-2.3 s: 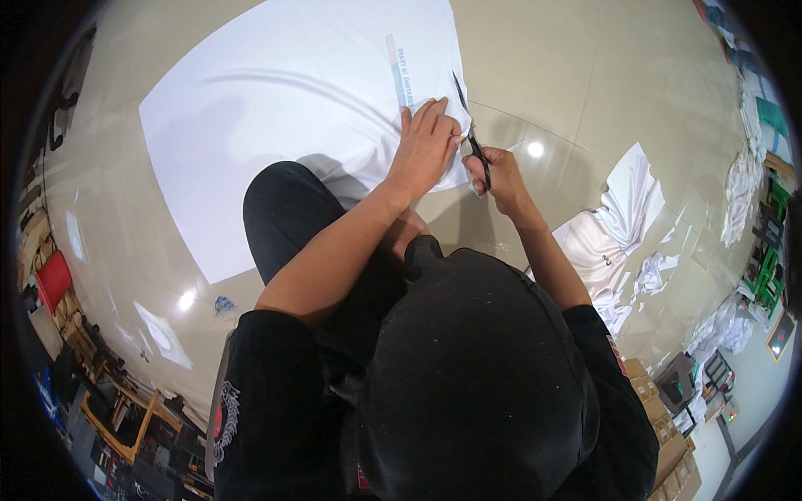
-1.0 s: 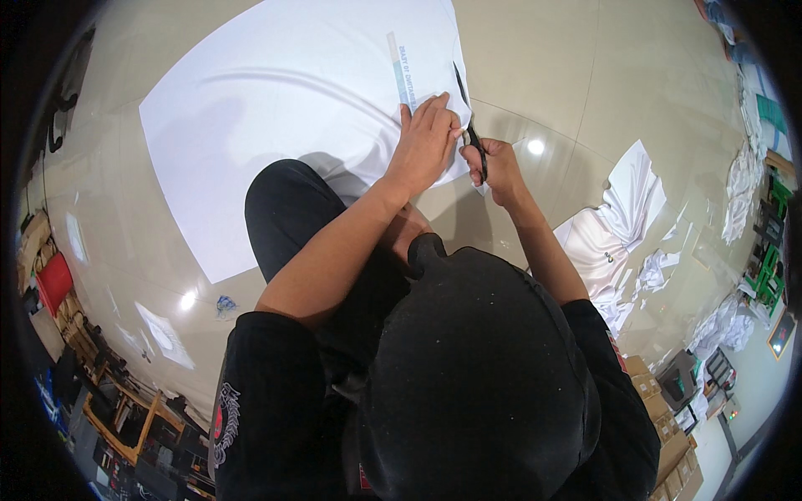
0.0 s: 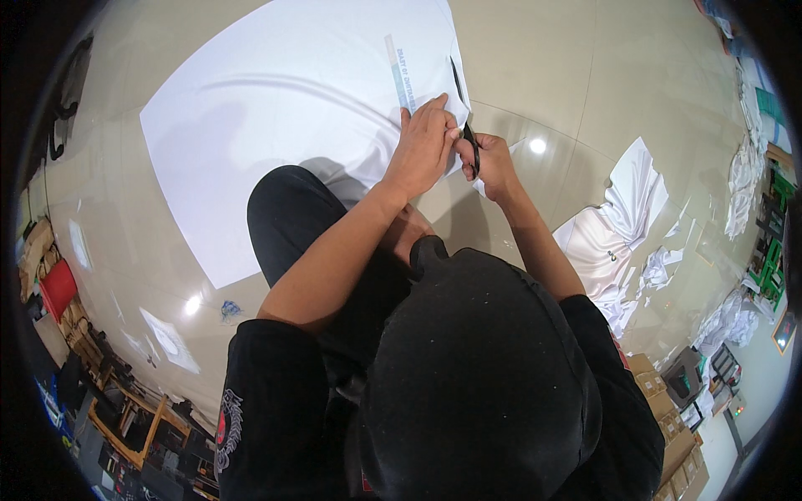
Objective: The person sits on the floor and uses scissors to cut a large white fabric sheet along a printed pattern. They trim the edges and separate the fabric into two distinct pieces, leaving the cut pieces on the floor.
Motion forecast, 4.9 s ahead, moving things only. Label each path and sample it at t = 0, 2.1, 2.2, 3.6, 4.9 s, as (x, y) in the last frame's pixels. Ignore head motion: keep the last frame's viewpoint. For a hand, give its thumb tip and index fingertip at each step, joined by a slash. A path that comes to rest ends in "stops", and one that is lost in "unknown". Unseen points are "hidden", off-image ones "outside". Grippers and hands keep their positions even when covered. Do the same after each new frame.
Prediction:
black scissors: (467, 125) (460, 115) (460, 114) (458, 83) (456, 75)
right hand: (454, 140)/(465, 157) (444, 125)/(447, 142) (444, 124)/(446, 141) (435, 111)/(432, 118) (430, 103)/(427, 100)

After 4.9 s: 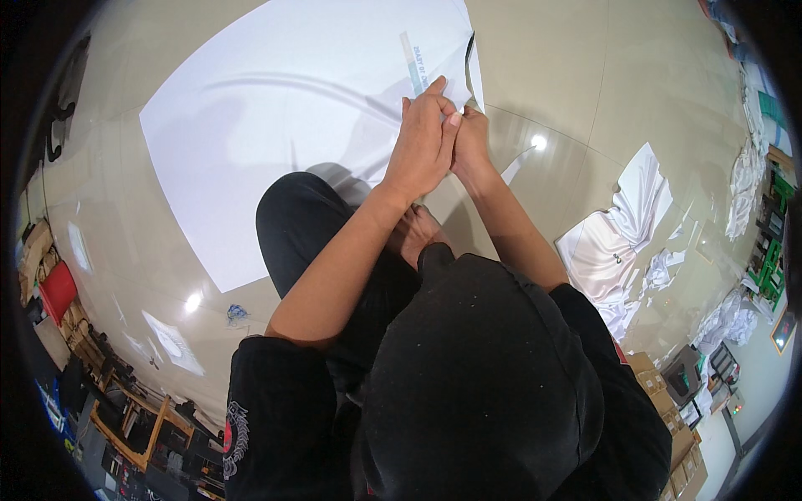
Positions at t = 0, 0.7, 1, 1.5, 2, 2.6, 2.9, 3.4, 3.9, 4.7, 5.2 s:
black scissors: (470, 78) (471, 72) (470, 72) (469, 75) (526, 197) (503, 202) (492, 181) (487, 164) (486, 163) (485, 165) (486, 157)
left hand: (456, 114)/(449, 109) (454, 114)/(448, 109) (454, 114)/(448, 110) (454, 115)/(449, 108) (466, 163)/(463, 157) (460, 151)/(456, 139) stops
right hand: (443, 105)/(439, 102) (455, 98)/(445, 96) (452, 94)/(439, 93) (449, 102)/(440, 99) (504, 205)/(503, 216) (491, 226)/(497, 239) (480, 204)/(484, 215) (475, 187)/(479, 197) (474, 188)/(478, 196) (475, 192)/(480, 201) (479, 183)/(480, 192)

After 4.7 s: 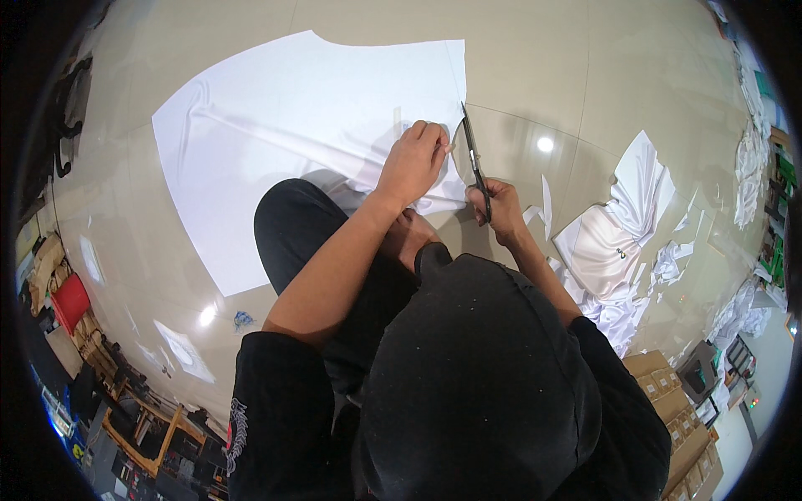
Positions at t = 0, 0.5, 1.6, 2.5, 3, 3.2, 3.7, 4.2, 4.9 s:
black scissors: (476, 165) (476, 158) (475, 155) (474, 149) (474, 146) (474, 147) (474, 151) (474, 139) (473, 133)
right hand: (468, 193)/(473, 202) (470, 184)/(473, 193) (468, 184)/(471, 190) (466, 174)/(471, 184) (466, 172)/(471, 181) (466, 173)/(471, 182) (467, 178)/(471, 187) (466, 164)/(472, 174) (465, 159)/(474, 170)

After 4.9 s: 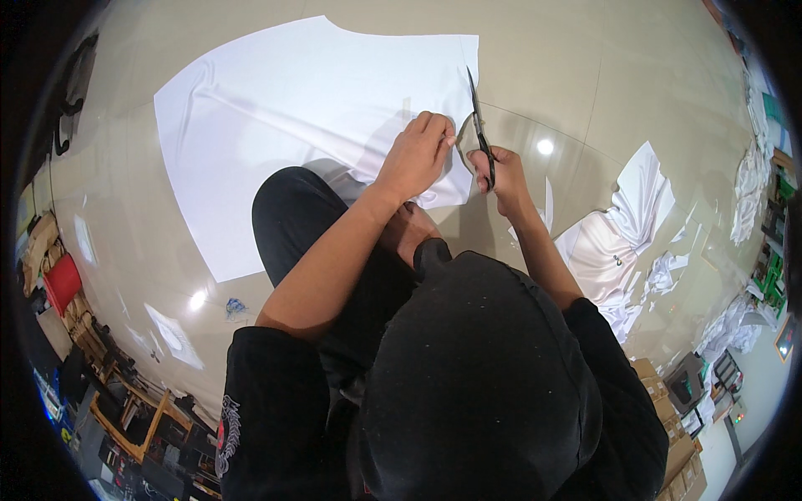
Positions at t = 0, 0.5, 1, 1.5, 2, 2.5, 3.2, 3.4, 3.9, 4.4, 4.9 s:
black scissors: (480, 130) (480, 131) (479, 120) (478, 123) (478, 112) (479, 117) (478, 110) (477, 107) (478, 99) (477, 100) (478, 91)
right hand: (471, 156)/(479, 168) (470, 157)/(477, 168) (469, 143)/(476, 154) (468, 148)/(477, 159) (469, 133)/(479, 146) (467, 138)/(476, 150) (466, 130)/(476, 143) (467, 126)/(475, 140) (466, 119)/(478, 131) (465, 121)/(476, 133) (467, 112)/(481, 124)

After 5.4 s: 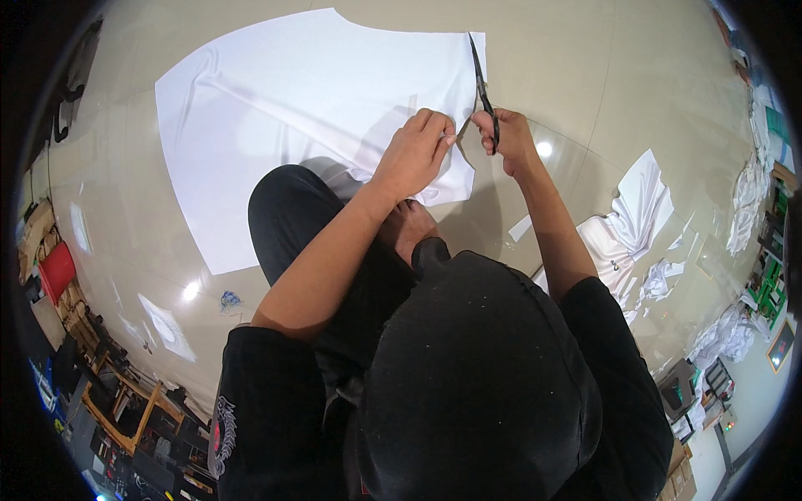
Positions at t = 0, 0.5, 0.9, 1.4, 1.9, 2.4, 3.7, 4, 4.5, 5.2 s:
black scissors: (484, 94) (484, 91) (484, 87) (484, 88) (484, 82) (504, 33) hidden hidden hidden (514, 287)
white fabric panel with blue lettering: (317, 115) (317, 114) (316, 114) (317, 114) (317, 115) (312, 115) (441, 79) (442, 71) (491, 109) (773, 268)
left hand: (451, 138)/(447, 132) (450, 138)/(446, 132) (451, 139)/(448, 132) (451, 137)/(448, 131) (450, 138)/(447, 131) (426, 118)/(424, 112) (393, 44)/(383, 38) (423, 102)/(412, 67) (494, 118)/(508, 107) (369, 72)/(369, 59)
right hand: (472, 115)/(482, 125) (472, 111)/(484, 124) (473, 109)/(484, 120) (473, 108)/(483, 120) (473, 104)/(489, 117) (489, 72)/(500, 76) (506, 289)/(519, 287) (506, 280)/(520, 274) (507, 230)/(531, 210) (765, 249)/(770, 271)

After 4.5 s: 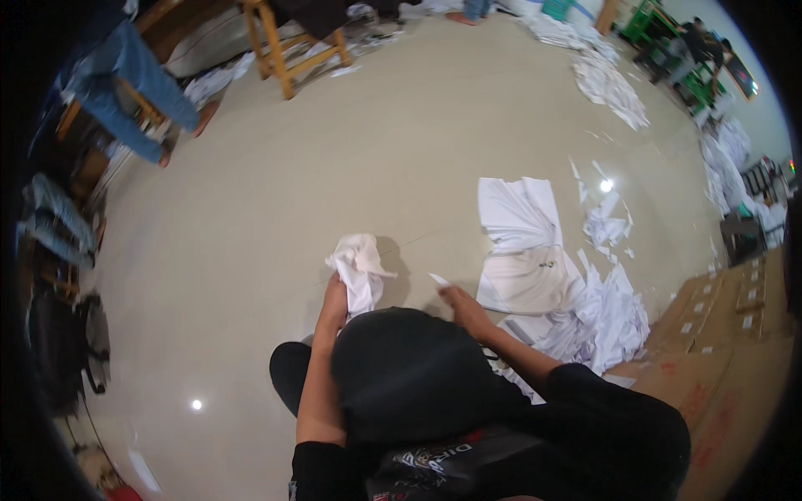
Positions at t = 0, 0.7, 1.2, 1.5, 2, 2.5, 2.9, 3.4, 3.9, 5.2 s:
white fabric panel with blue lettering: (358, 268) (622, 81) (614, 95) stops
white and cream fabric panel with small logo: (525, 249) (525, 249) (525, 246) (526, 238) (368, 257) (337, 277) (328, 296) (329, 285) (336, 278) (350, 276)
left hand: (358, 271)/(366, 259) (286, 295)/(284, 288) (300, 300)/(299, 294) (311, 299)/(310, 292) (353, 271)/(347, 267) (294, 285)/(296, 281) (268, 302)/(251, 309) (339, 296)/(330, 287) (232, 322)/(224, 314) (254, 348)/(250, 347)
right hand: (437, 323)/(442, 299) (600, 90)/(625, 87) (502, 275)/(513, 271) (518, 232)/(519, 237) (385, 249)/(379, 242) (409, 265)/(416, 255) (419, 227)/(422, 221) (402, 207)/(402, 197) (472, 177)/(463, 173) (433, 243)/(431, 238)

